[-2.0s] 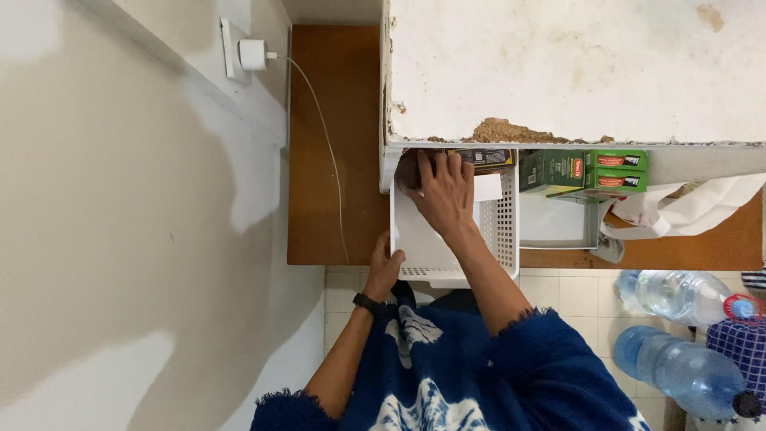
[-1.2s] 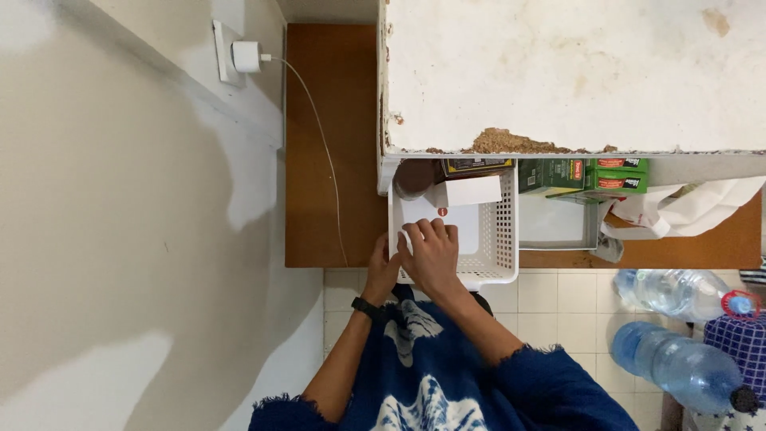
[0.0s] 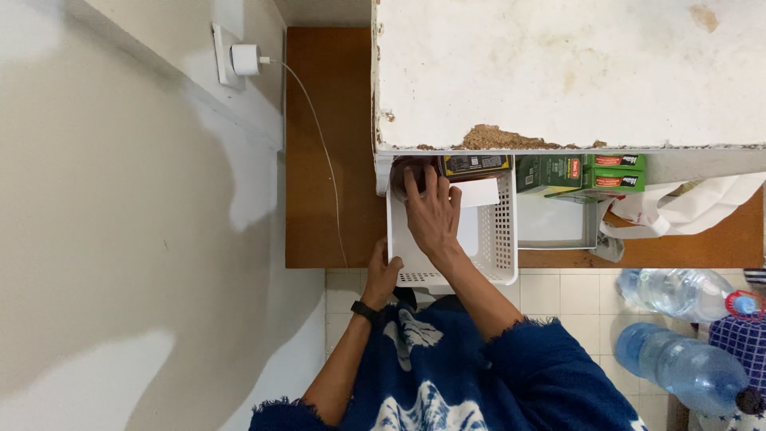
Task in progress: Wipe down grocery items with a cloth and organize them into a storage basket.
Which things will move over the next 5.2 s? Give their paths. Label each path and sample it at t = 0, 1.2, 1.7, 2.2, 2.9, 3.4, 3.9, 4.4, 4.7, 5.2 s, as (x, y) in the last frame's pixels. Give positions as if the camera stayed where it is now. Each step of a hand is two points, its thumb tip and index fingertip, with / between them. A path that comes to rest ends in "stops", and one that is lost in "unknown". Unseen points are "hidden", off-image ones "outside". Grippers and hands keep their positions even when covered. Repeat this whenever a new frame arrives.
white perforated plastic basket: (454, 219) (448, 196) (445, 201) (448, 215) (447, 217) (447, 221) (445, 213) (443, 193) (457, 189) (455, 193)
jar with dark brown lid: (409, 177) (414, 166) (414, 166) (411, 177) (421, 159) stops
white shopping bag with red print: (682, 205) (682, 205) (682, 205) (682, 205) (682, 205) (682, 205) (682, 205) (682, 205) (682, 205) (732, 136)
left hand: (399, 258)/(392, 237) (398, 231)/(395, 214) (394, 240)/(396, 230) (394, 262)/(394, 246) (395, 264)/(394, 253) (394, 266)/(387, 247) (394, 257)/(394, 245) (395, 230)/(392, 220) (431, 241)/(426, 226) (732, 228)/(737, 212)
right hand: (413, 202)/(411, 170) (440, 261)/(447, 237) (430, 218)/(445, 198) (402, 201)/(414, 168) (405, 235)/(404, 212) (410, 225)/(410, 209) (412, 245)/(414, 229) (459, 261)/(459, 249) (516, 263)/(520, 253) (746, 207)/(751, 192)

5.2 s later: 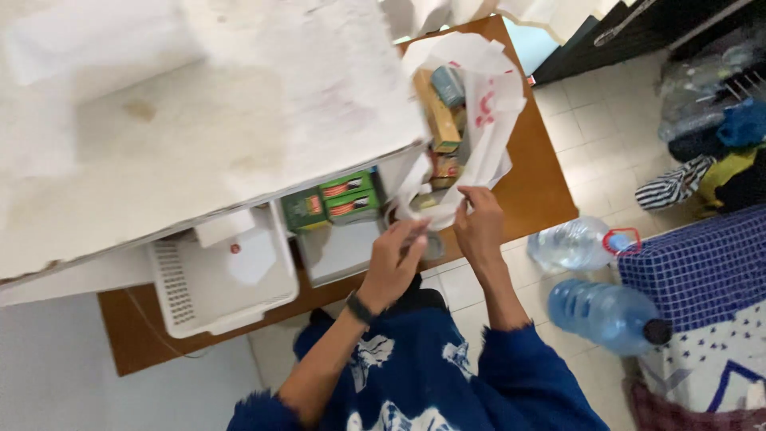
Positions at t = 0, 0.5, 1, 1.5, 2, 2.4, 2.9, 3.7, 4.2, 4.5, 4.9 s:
spread jar with gold lid: (445, 169) (445, 169) (441, 158) (458, 169) (447, 226) (391, 286) (341, 375) (311, 353) (336, 347) (332, 349) (329, 358)
grey wiping cloth: (432, 248) (432, 248) (432, 248) (432, 248) (425, 252) (420, 256) (367, 319) (329, 342) (338, 336) (347, 336) (351, 326)
white shopping bag with red print: (461, 129) (445, 126) (448, 121) (464, 148) stops
left hand: (421, 238)/(426, 220) (445, 190)/(433, 164) (444, 183)/(431, 161) (480, 186)/(451, 149) (459, 230)/(436, 200) (387, 286)/(381, 259) (342, 412)/(331, 332) (333, 378)/(291, 330) (357, 375)/(319, 324) (356, 379)/(318, 326) (348, 403)/(318, 326)
right hand: (463, 201)/(460, 187) (444, 183)/(452, 147) (444, 181)/(452, 151) (469, 158)/(465, 150) (457, 236)/(458, 232) (426, 267)/(425, 255) (365, 361)/(361, 341) (332, 396)/(306, 382) (342, 382)/(320, 371) (350, 376)/(321, 371) (352, 371)/(332, 354)

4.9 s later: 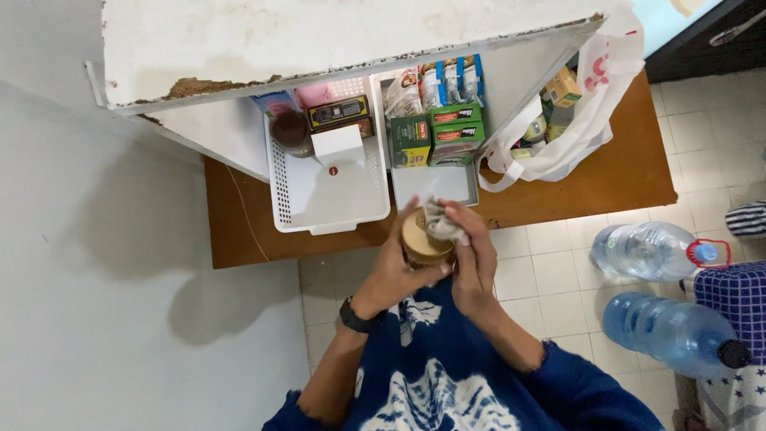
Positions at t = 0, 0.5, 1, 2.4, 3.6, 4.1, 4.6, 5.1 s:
spread jar with gold lid: (426, 239) (411, 244) (405, 260) (393, 211) (392, 229) (422, 219) (428, 267) (419, 233)
grey wiping cloth: (444, 223) (440, 225) (411, 239) (414, 228) (415, 220) (452, 215) (446, 228) (454, 240)
left hand: (447, 273)/(422, 206) (393, 237)/(412, 215) (390, 224)/(419, 226) (361, 198)/(402, 195) (376, 212)/(406, 205) (409, 220)/(405, 193) (418, 229)/(439, 228) (381, 218)/(409, 188)
right hand: (462, 237)/(448, 216) (451, 239)/(438, 214) (414, 239)/(411, 231) (409, 258)/(401, 232) (409, 277)/(397, 254) (432, 236)/(449, 193) (433, 235)/(430, 218) (430, 255)/(434, 216)

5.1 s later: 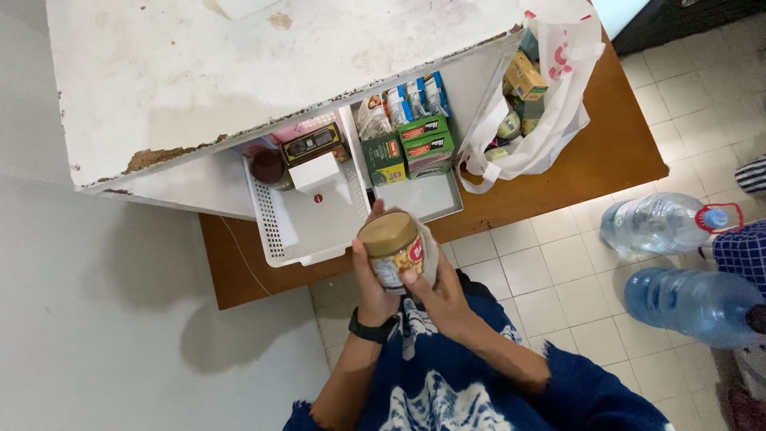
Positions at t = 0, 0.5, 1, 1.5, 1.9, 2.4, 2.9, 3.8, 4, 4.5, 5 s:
spread jar with gold lid: (396, 250) (384, 229) (399, 244) (418, 275) (417, 258) (425, 257) (424, 285) (427, 246) (439, 270) (456, 269) (431, 221)
grey wiping cloth: (429, 254) (401, 250) (441, 245) (427, 239) (450, 258) (457, 257) (436, 248) (478, 233) (459, 251) (476, 229) (457, 235)
left hand: (356, 241)/(382, 206) (352, 222)/(399, 212) (388, 240)/(385, 216) (410, 264)/(421, 237) (418, 274)/(391, 216) (398, 257)/(395, 211) (412, 250)/(439, 246) (455, 272)/(403, 216) (436, 268)/(438, 227) (453, 244)/(456, 221) (399, 214)/(440, 206)
right hand: (408, 271)/(410, 230) (408, 295)/(391, 266) (454, 292)/(438, 255) (449, 239)/(444, 235) (455, 255)/(430, 237) (434, 271)/(448, 241) (430, 253)/(427, 232) (490, 235)/(475, 226) (460, 260)/(451, 240) (481, 229)/(469, 229) (467, 269)/(447, 249)

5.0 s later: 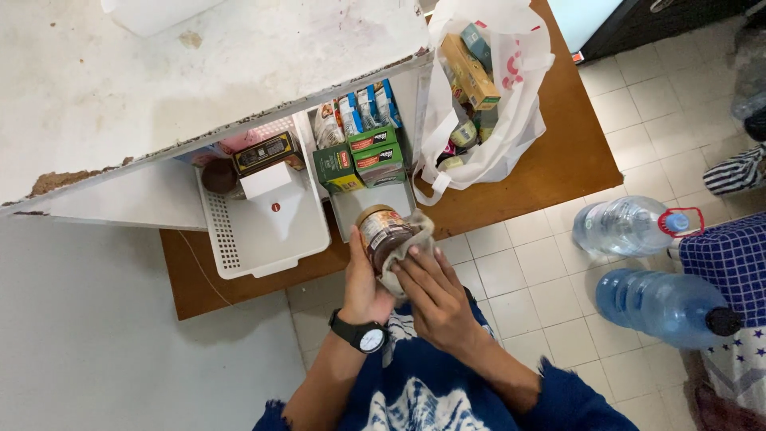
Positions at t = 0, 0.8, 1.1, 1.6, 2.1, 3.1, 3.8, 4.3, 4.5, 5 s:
white perforated plastic basket: (263, 210) (263, 210) (263, 210) (263, 210) (263, 210) (301, 209) (302, 233) (308, 235) (309, 233) (313, 214)
spread jar with gold lid: (385, 236) (431, 270) (429, 273) (391, 255) (362, 247) (199, 232) (187, 208) (200, 208) (196, 196) (196, 196)
grey wiping cloth: (407, 251) (445, 229) (436, 240) (457, 204) (466, 208) stops
left hand: (351, 229)/(395, 220) (416, 251)/(439, 244) (435, 267)/(433, 247) (399, 251)/(382, 238) (383, 258)/(340, 230) (250, 261)/(259, 258) (237, 291)/(245, 272) (243, 292)/(249, 275) (241, 290)/(249, 272) (254, 262)/(261, 260)
right hand: (416, 285)/(396, 266) (458, 237)/(437, 236) (446, 245)/(435, 240) (445, 205)/(449, 196) (404, 245)/(403, 221) (194, 252)/(213, 205) (180, 222)/(196, 193) (199, 224)/(209, 195) (193, 232)/(208, 193) (234, 272)/(236, 240)

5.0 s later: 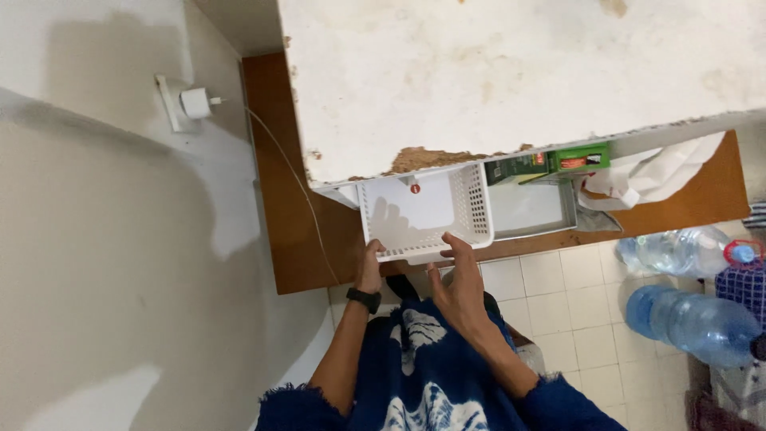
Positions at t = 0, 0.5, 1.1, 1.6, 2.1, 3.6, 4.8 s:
grey wiping cloth: (597, 220) (597, 220) (597, 220) (597, 220) (597, 220) (621, 286) (621, 303)
long yellow carton: (707, 87) (707, 87) (707, 87) (717, 67) outside (630, 338) (628, 307)
white shopping bag with red print: (649, 175) (649, 175) (711, 95) (676, 95) (712, 89) (744, 151) (744, 151)
left hand: (379, 245)/(382, 244) (394, 251)/(383, 233) (708, 211)/(710, 196) (697, 156)/(668, 144) (743, 133)/(696, 124) (633, 287)/(626, 282) (593, 273)/(614, 270)
right hand: (430, 266)/(446, 233) (482, 259)/(495, 232) (737, 181)/(743, 166) (689, 123)/(714, 97) (753, 178)/outside (686, 321)/(689, 304) (668, 363)/(676, 342)

